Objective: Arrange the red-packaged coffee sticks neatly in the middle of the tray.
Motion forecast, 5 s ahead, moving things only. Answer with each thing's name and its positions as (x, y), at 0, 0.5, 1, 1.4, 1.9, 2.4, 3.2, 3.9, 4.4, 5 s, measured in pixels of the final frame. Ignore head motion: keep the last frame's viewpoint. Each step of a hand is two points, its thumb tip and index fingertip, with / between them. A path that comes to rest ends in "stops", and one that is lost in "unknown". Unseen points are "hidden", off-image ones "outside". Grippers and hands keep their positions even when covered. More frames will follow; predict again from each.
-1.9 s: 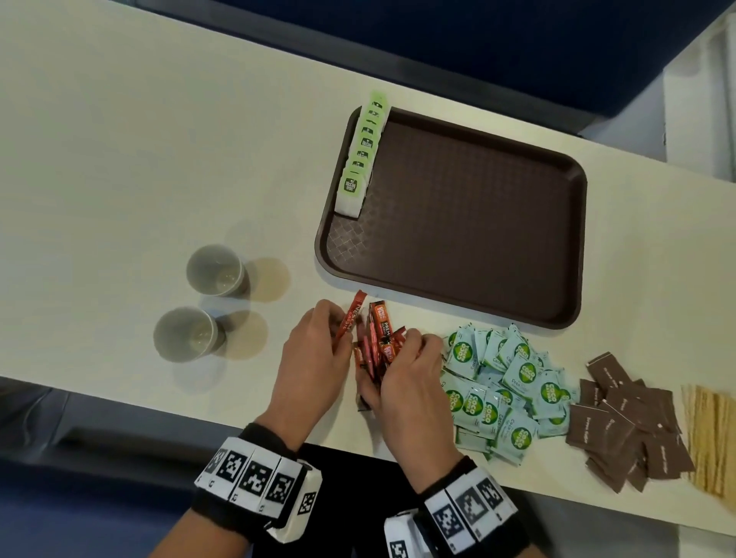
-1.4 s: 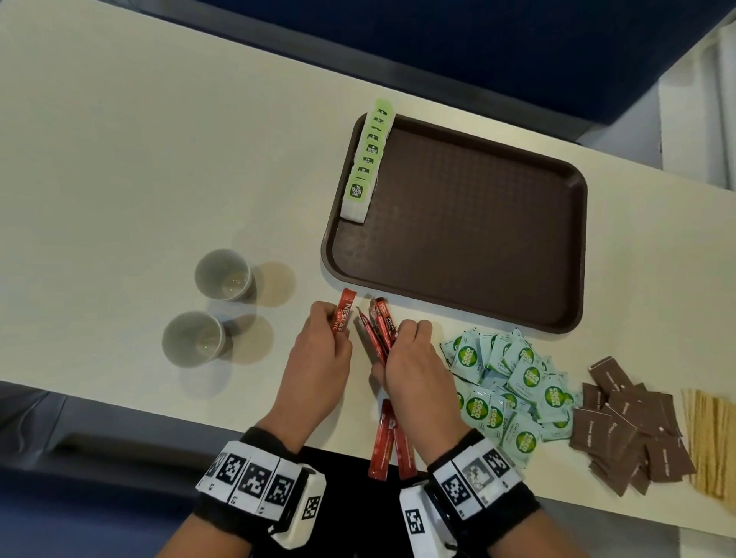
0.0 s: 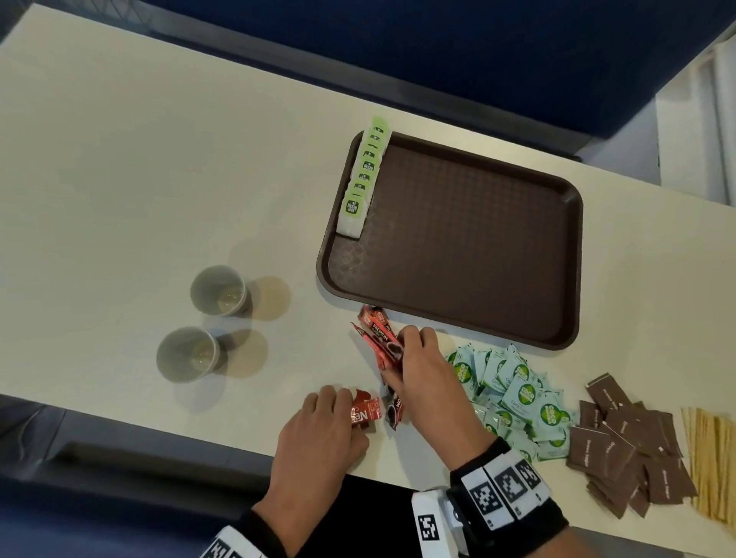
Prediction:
red Premium coffee stick: hidden hidden hidden hidden (413, 299) (415, 255) (420, 174) (408, 160) (415, 148) (415, 148)
red Premium coffee stick: hidden hidden hidden hidden (391, 293) (399, 254) (370, 250) (374, 244) (378, 229) (408, 183)
red Nescafe coffee stick: hidden hidden hidden hidden hidden hidden (315, 219) (320, 213) (326, 202) (332, 166)
bunch of red coffee sticks: (381, 342) (390, 357) (440, 370) (409, 314) (377, 277) (375, 242) (341, 228) (344, 222) (353, 212) (360, 174)
left hand: (348, 466)/(344, 430) (336, 356)/(346, 349) (371, 337)/(392, 324) (410, 268)/(423, 268) (408, 252)/(411, 254) (401, 217)/(394, 218) (374, 209)/(349, 210) (376, 201)/(348, 203) (380, 191)/(359, 190) (392, 157)/(378, 166)
right hand: (383, 360)/(398, 339) (400, 354)/(402, 347) (432, 338)/(423, 336) (409, 283)/(408, 268) (377, 285)/(413, 220) (403, 236)/(407, 245) (430, 176)/(428, 164) (425, 163)/(418, 155) (431, 159)/(428, 149) (423, 202)/(414, 197)

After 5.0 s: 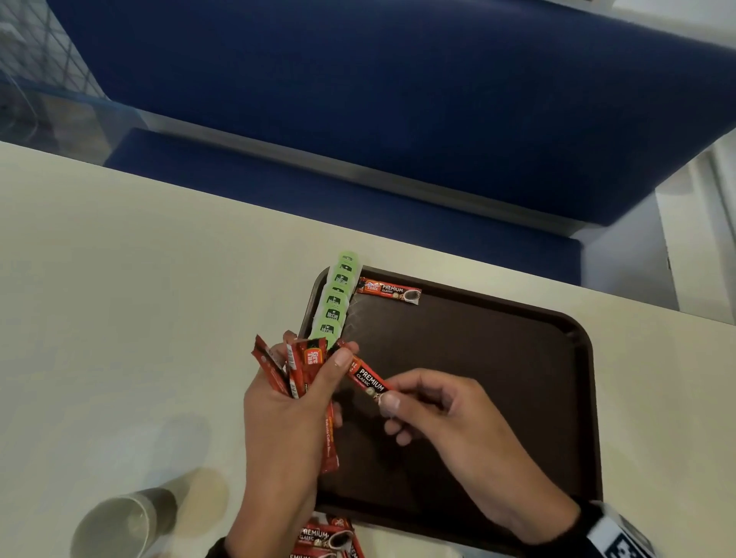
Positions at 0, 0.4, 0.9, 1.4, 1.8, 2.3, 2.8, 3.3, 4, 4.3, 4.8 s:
red Premium coffee stick: (368, 379) (401, 350) (392, 325) (378, 305) (378, 302) (383, 308) stops
red Premium coffee stick: hidden hidden hidden hidden hidden hidden (357, 389) (391, 373) (375, 377) (387, 357) (381, 321)
red Nescafe coffee stick: (269, 365) (247, 381) (250, 395) (254, 390) (259, 387) (279, 359) (308, 331) (296, 337) (269, 349) (270, 340) (271, 341)
bunch of red coffee sticks: (306, 370) (280, 381) (284, 396) (288, 392) (291, 389) (311, 363) (329, 335) (325, 345) (303, 357) (301, 347) (302, 349)
left hand: (345, 353)/(333, 348) (327, 357)/(313, 367) (324, 369)/(307, 373) (325, 365)/(307, 368) (329, 365)/(313, 366) (340, 341)/(336, 347) (352, 313)/(355, 324) (363, 339)/(350, 337) (340, 351)/(329, 345) (336, 341)/(326, 334) (338, 338)/(329, 337)
right hand: (388, 400)/(377, 395) (429, 355)/(424, 347) (403, 335)/(398, 323) (395, 315)/(391, 304) (394, 313)/(392, 299) (389, 339)/(385, 329) (363, 407)/(372, 387) (398, 379)/(402, 371) (393, 386)/(398, 369) (385, 368)/(392, 351) (383, 328)/(390, 309)

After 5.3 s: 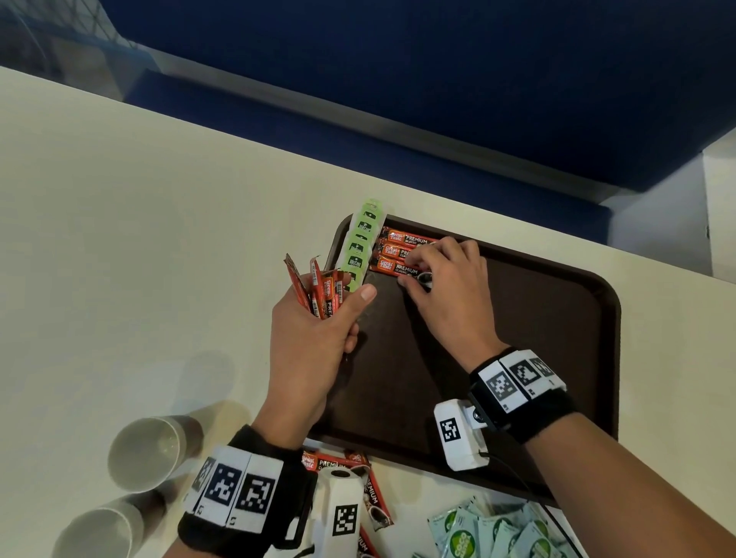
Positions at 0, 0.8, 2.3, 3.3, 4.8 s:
red Premium coffee stick: hidden (392, 309) (411, 309) (397, 284) (399, 284)
red Nescafe coffee stick: (297, 283) (362, 269) (314, 276) (300, 281) (322, 282)
left hand: (361, 283)/(352, 282) (382, 267)/(406, 276) (363, 276)/(367, 278) (352, 278)/(351, 279) (357, 273)/(367, 281)
right hand: (401, 276)/(411, 259) (388, 315)/(392, 301) (428, 311)/(424, 308) (407, 295)/(412, 281) (414, 345)/(413, 329)

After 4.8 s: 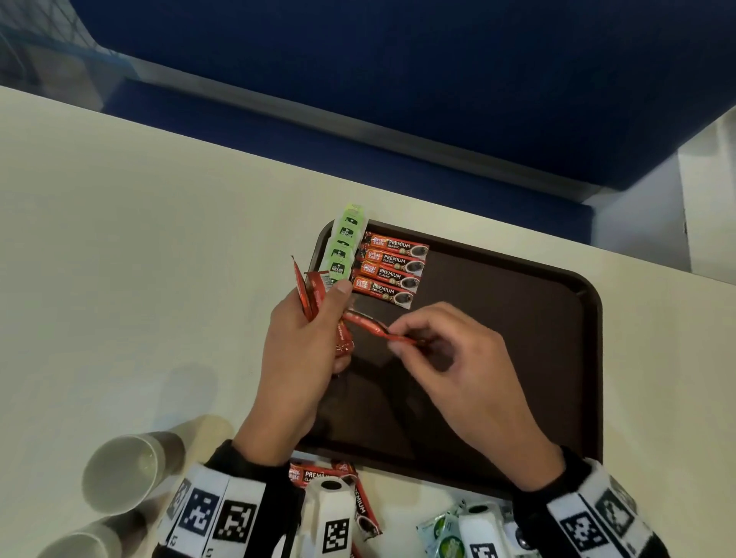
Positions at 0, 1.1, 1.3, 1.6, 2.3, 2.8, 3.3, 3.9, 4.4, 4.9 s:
red Nescafe coffee stick: (376, 328) (387, 332) (376, 318) (369, 308) (374, 306) stops
red Premium coffee stick: hidden hidden hidden hidden hidden hidden hidden (363, 325) (375, 330) (380, 325)
red Nescafe coffee stick: (302, 290) (305, 301) (303, 305) (294, 306) (296, 307) (297, 308) (297, 310) (288, 298) (288, 300) (294, 296)
bunch of red coffee sticks: (321, 299) (318, 309) (315, 313) (308, 313) (310, 315) (310, 316) (312, 315) hidden hidden hidden
left hand: (337, 280)/(348, 288) (340, 294)/(337, 290) (337, 300)/(335, 294) (330, 298)/(329, 306) (331, 300)/(328, 300) (332, 301)/(329, 300) (337, 301)/(332, 303) (334, 292)/(342, 314) (341, 298)/(344, 327) (355, 296)/(348, 297)
right hand: (396, 351)/(395, 335) (392, 340)/(396, 324) (387, 327)/(391, 310) (382, 314)/(389, 307) (387, 313)/(394, 289) (392, 311)/(401, 285) (390, 307)/(395, 295) (378, 354)/(374, 341) (384, 343)/(380, 331) (384, 344)/(389, 316)

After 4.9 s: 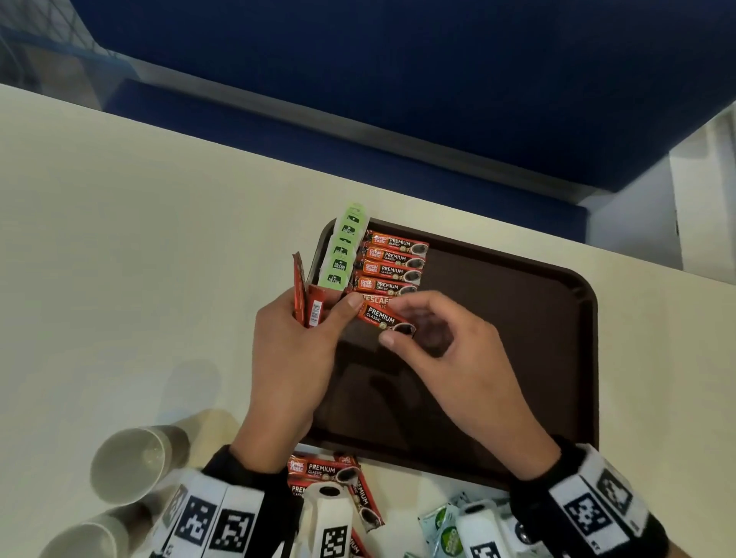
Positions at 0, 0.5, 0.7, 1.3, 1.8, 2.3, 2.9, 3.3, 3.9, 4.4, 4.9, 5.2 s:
red Premium coffee stick: hidden hidden hidden hidden (358, 330) (385, 310) (378, 310) (379, 347) (371, 335) (368, 334) hidden hidden
red Nescafe coffee stick: (299, 290) (269, 296) (269, 300) (269, 302) (320, 287) (328, 300) (340, 304) (298, 301) (291, 304) (297, 303) (354, 343) (366, 330)
left hand: (358, 290)/(352, 291) (315, 287)/(322, 297) (318, 290)/(324, 305) (317, 293)/(322, 311) (343, 291)/(372, 293) (345, 291)/(369, 320) (379, 305)/(385, 309) (337, 301)/(336, 291) (328, 304)/(332, 299) (335, 299)/(337, 299) (378, 351)/(369, 341) (357, 317)/(358, 319)
right hand: (387, 337)/(391, 309) (385, 340)/(391, 316) (382, 336)/(387, 308) (372, 326)/(378, 302) (357, 359)/(373, 332) (412, 338)/(413, 329) (395, 325)/(394, 310) (388, 347)/(382, 339) (375, 345)/(378, 324) (371, 344)/(374, 325) (372, 329)/(362, 289) (401, 321)/(396, 309)

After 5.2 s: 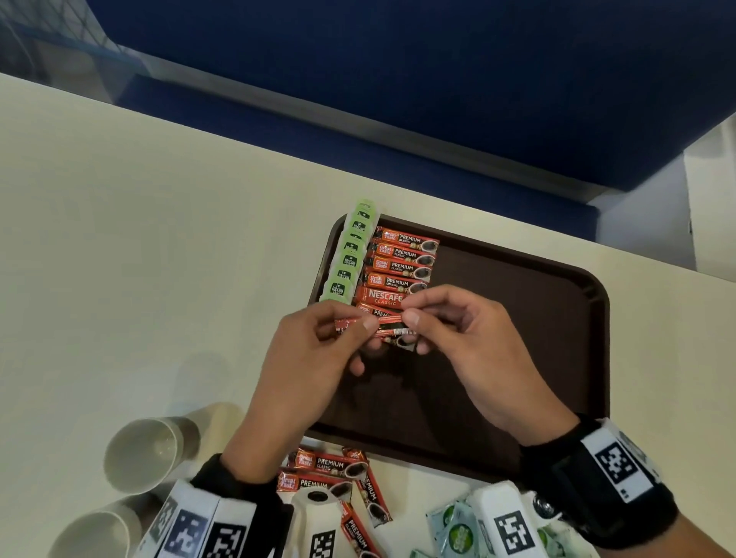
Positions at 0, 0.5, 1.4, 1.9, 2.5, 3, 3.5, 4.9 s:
red Nescafe coffee stick: (377, 326) (380, 304) (377, 357) (373, 346) (377, 348) (377, 348) (377, 348) hidden
small bunch of Premium coffee sticks: (339, 477) (339, 477) (339, 477) (339, 477) (339, 477) (339, 477) (350, 478) (389, 362)
left hand: (369, 312)/(370, 314) (380, 312)/(377, 296) (336, 315)/(331, 305) (332, 314)/(324, 307) (335, 318)/(326, 311) (324, 370)/(329, 371) (309, 557)/(345, 485) (365, 337)/(371, 360)
right hand: (412, 316)/(407, 305) (438, 297)/(423, 287) (395, 360)/(395, 346) (383, 361)/(390, 347) (420, 323)/(420, 304) (402, 388)/(400, 375) (332, 541)/(370, 475) (386, 376)/(389, 350)

